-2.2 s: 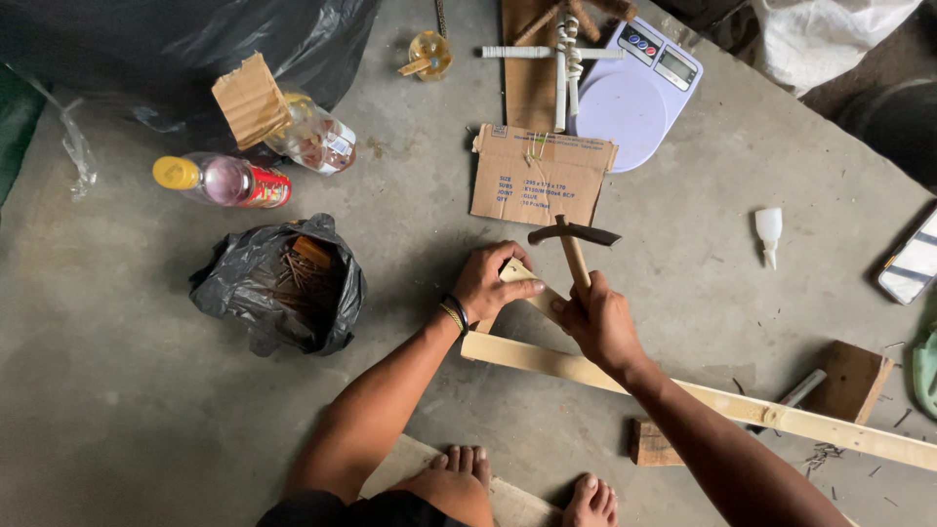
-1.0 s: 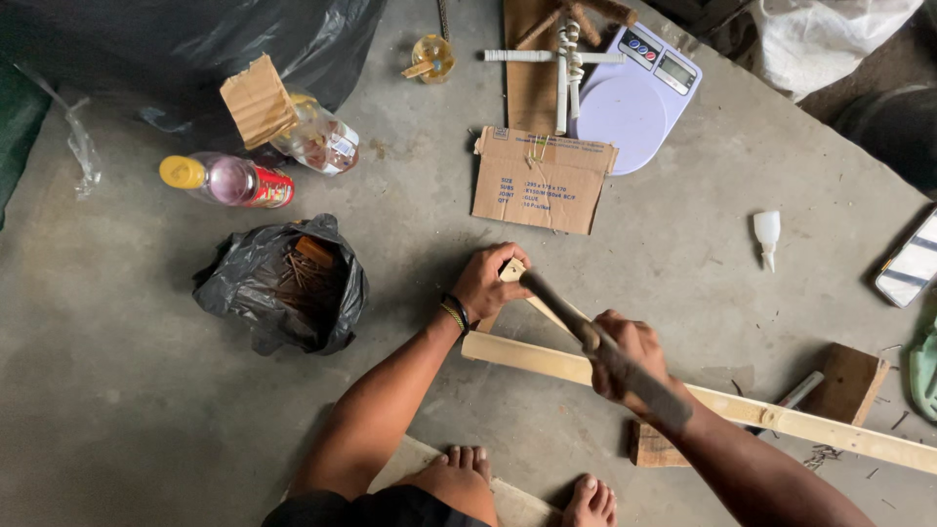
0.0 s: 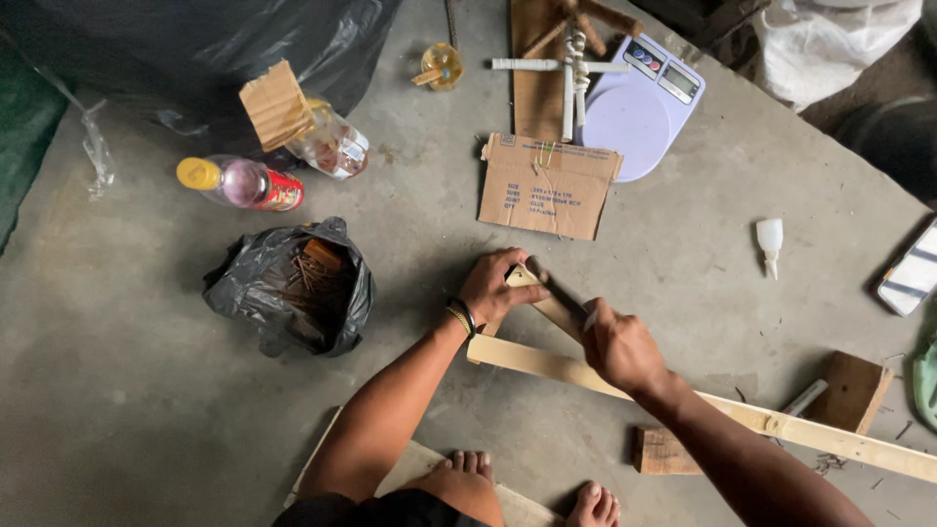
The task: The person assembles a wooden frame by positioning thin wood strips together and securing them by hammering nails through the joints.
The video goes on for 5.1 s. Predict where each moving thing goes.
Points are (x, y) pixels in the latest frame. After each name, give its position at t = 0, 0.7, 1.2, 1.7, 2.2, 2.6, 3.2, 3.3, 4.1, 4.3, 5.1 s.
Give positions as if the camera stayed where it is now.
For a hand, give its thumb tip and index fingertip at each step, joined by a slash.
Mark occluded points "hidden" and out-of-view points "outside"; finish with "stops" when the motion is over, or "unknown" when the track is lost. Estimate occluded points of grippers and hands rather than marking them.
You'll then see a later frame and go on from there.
hammer with wooden handle: (571, 305) (589, 357) (554, 305) (557, 293) (580, 323) (576, 329) (563, 312) (549, 296) (634, 248) (632, 250) (637, 242)
long thin pale wood strip: (691, 414) (692, 412) (691, 410) (691, 410) (691, 414) (687, 410) (686, 414) (686, 416) (667, 393) stops
short wooden crosspiece block: (495, 318) (495, 314) (495, 312) (495, 311) (493, 314) (491, 310) (490, 313) (490, 312) (496, 302) (486, 296) (486, 296)
left hand: (544, 287)/(530, 268) (546, 286)/(529, 269) (546, 289)/(528, 272) (540, 293)/(529, 273) (538, 291)/(527, 264) (540, 291)/(528, 268) (539, 291)/(523, 267) (539, 284)/(523, 267) (528, 295)/(517, 248) (345, 240)/(343, 234) (287, 277)/(275, 263)
right hand: (587, 330)/(584, 312) (590, 355)/(596, 332) (575, 347)/(583, 323) (578, 330)/(590, 323) (584, 333)/(586, 323) (588, 338)/(577, 318) (587, 331)/(586, 313) (575, 321)/(589, 316) (638, 285)/(657, 278) (638, 293)/(654, 273) (653, 284)/(663, 266)

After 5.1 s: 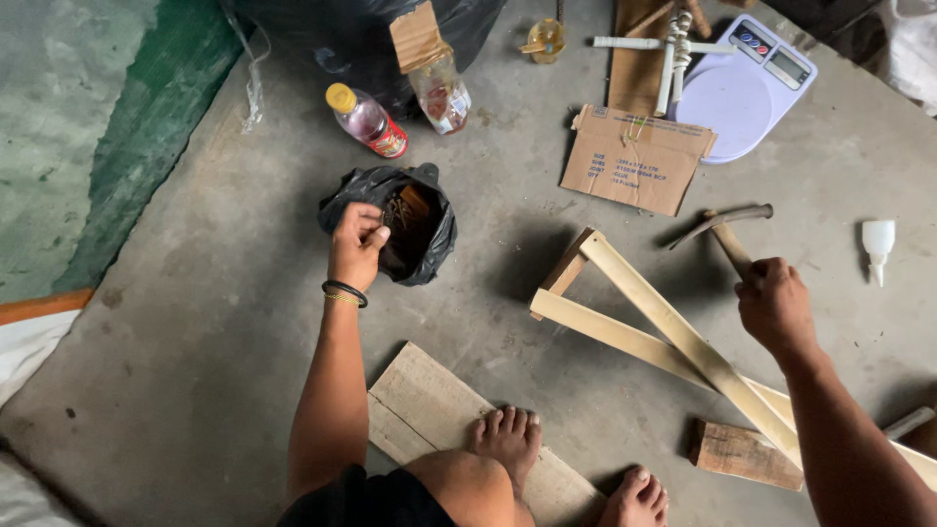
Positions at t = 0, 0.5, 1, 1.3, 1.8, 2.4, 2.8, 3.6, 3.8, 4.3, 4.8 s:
hammer with wooden handle: (728, 240) (739, 233) (740, 233) (787, 214) (662, 270) (502, 318) (497, 314) (487, 307) (485, 308) (493, 316) (673, 231)
long thin pale wood strip: (750, 401) (750, 401) (750, 401) (750, 401) (750, 401) (750, 401) (750, 401) (750, 401) (750, 401) (750, 401) (771, 431)
small metal nail: hidden hidden hidden hidden (468, 305) (472, 287) (469, 285) (463, 286) (463, 284) (467, 292) (541, 252)
left hand: (386, 231)/(378, 217) (372, 230)/(374, 206) (383, 228)/(393, 219) (393, 219)/(393, 218) (471, 308)/(472, 294) (472, 284)/(471, 280) (467, 287)/(467, 281) (467, 287)/(465, 283) (464, 287)/(466, 281) (469, 286)/(473, 279) (541, 252)/(531, 241)
right hand: (742, 286)/(755, 269) (747, 274)/(761, 267) (748, 277)/(762, 271) (775, 256)/(779, 258) (644, 320)/(653, 315) (502, 354)/(512, 349) (497, 348)/(510, 352) (494, 345)/(504, 339) (493, 345)/(502, 337) (497, 354)/(507, 348) (626, 282)/(665, 275)

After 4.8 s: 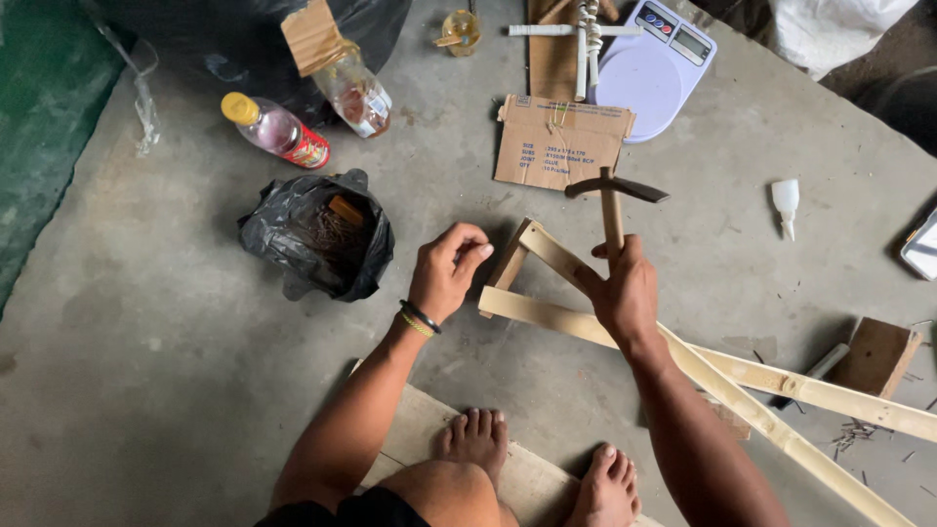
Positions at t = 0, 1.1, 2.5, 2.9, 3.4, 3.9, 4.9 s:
hammer with wooden handle: (611, 209) (614, 208) (576, 252) (579, 257) (602, 209) (578, 251) (624, 254)
small metal nail: (488, 244) (548, 224) (539, 229) stops
left hand: (487, 245)/(475, 234) (549, 222)/(550, 219) (541, 234)/(537, 206) (541, 235)/(535, 210) (539, 236)/(534, 212) stops
right hand: (573, 264)/(608, 253) (578, 257)/(614, 256) (585, 292)/(597, 273) (584, 298)/(594, 282) (584, 249)/(606, 250) (586, 293)/(600, 289) (608, 286)/(618, 283)

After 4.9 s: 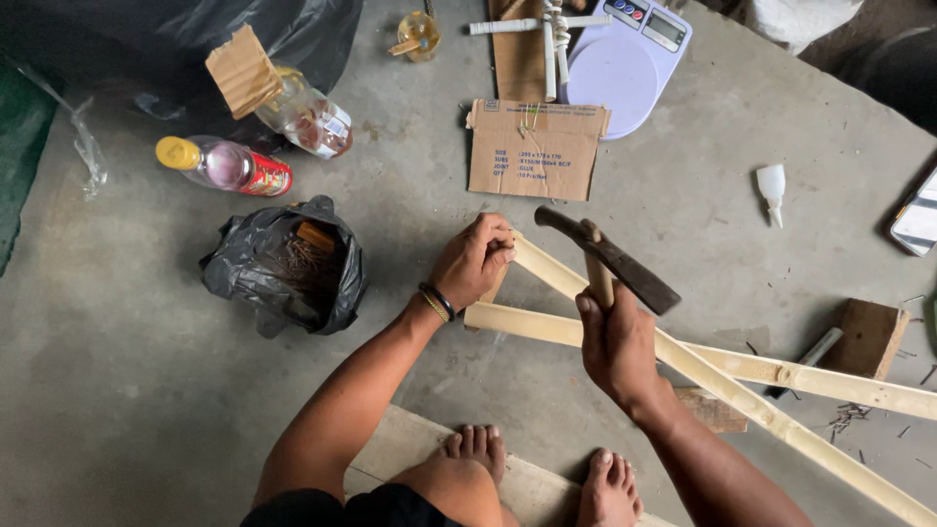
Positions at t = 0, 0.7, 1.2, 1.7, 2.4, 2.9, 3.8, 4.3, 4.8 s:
hammer with wooden handle: (597, 263) (571, 220) (573, 221) (536, 203) (555, 195) (537, 198) (578, 237) (554, 279) (562, 280)
long thin pale wood strip: (713, 381) (698, 372) (699, 371) (695, 369) (691, 366) (692, 367) stops
left hand: (513, 249)/(502, 228) (520, 278)/(498, 208) (534, 264)/(523, 233) stops
right hand: (584, 298)/(594, 293) (550, 269)/(577, 271) (559, 268)/(582, 268) (513, 253)/(521, 244) (522, 249)/(525, 238) (512, 247)/(526, 244) (564, 286)/(578, 277) (557, 323)/(568, 306) (565, 322)/(570, 318)

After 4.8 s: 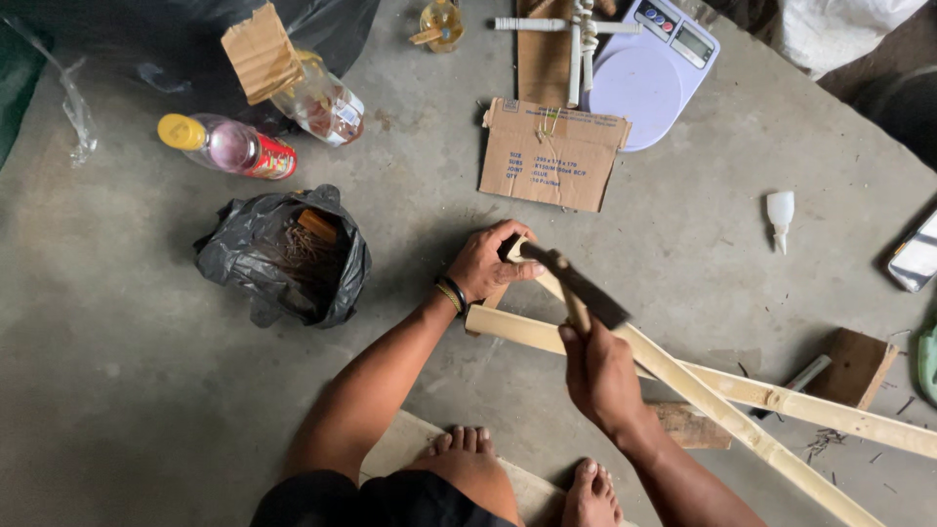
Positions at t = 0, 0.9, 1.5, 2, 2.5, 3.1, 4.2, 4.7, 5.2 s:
hammer with wooden handle: (571, 290) (575, 280) (620, 319) (557, 282) (578, 291) (547, 287) (885, 258) (815, 166) (757, 218)
long thin pale wood strip: (695, 394) (695, 391) (698, 394) (696, 398) (699, 397) (697, 398) (721, 402) (697, 383) (677, 387)
right hand: (571, 332)/(576, 329) (572, 324)/(582, 320) (584, 333)/(582, 334) (556, 324)/(573, 328) (571, 334)/(582, 323) (555, 326)/(569, 324) (908, 228)/(861, 226) (763, 161)/(766, 170) (746, 171)/(729, 183)

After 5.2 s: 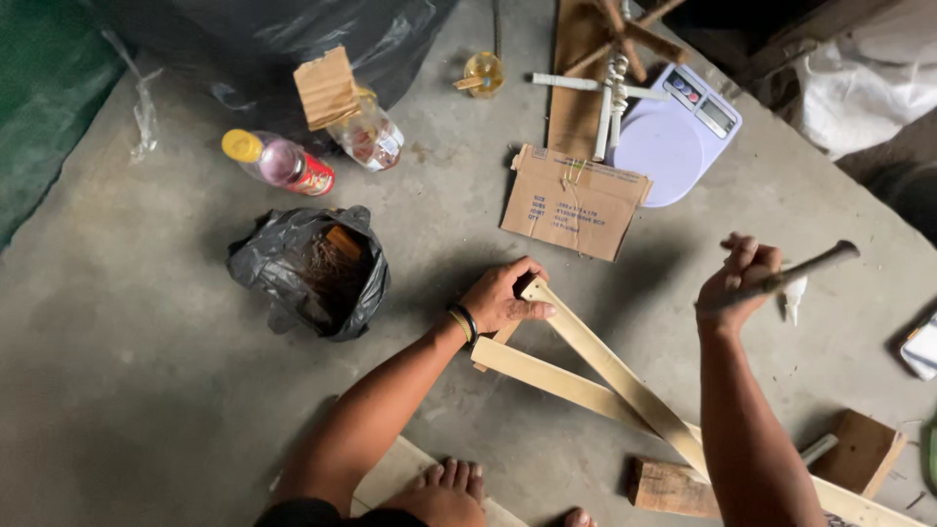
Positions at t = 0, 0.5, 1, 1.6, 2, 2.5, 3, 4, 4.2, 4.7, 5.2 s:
hammer with wooden handle: (773, 280) (614, 365) (612, 347) (612, 346) (617, 347) (740, 402) (786, 458) (765, 439) (765, 438) (770, 438) (813, 495)
long thin pale wood strip: (681, 438) (687, 452) (686, 448) (712, 454) (706, 451) (701, 451) (712, 457) (700, 448) (701, 444) (707, 435) (763, 492)
left hand: (554, 304)/(543, 272) (560, 309)/(550, 272) (494, 382)/(482, 323) (489, 360)/(487, 328) (498, 367)/(487, 326) (475, 370)/(510, 338) (485, 360)/(508, 337) (471, 354)/(517, 325) (471, 343)/(517, 321) (475, 351)/(521, 313) (462, 337)/(512, 318)
right hand: (765, 233)/(747, 243) (632, 384)/(624, 345) (620, 371)/(629, 356) (617, 372)/(627, 364) (625, 375)/(632, 364) (760, 437)/(753, 406) (789, 481)/(799, 450) (776, 473)/(778, 446) (776, 473)/(777, 446) (776, 471)/(782, 449) (797, 516)/(828, 502)

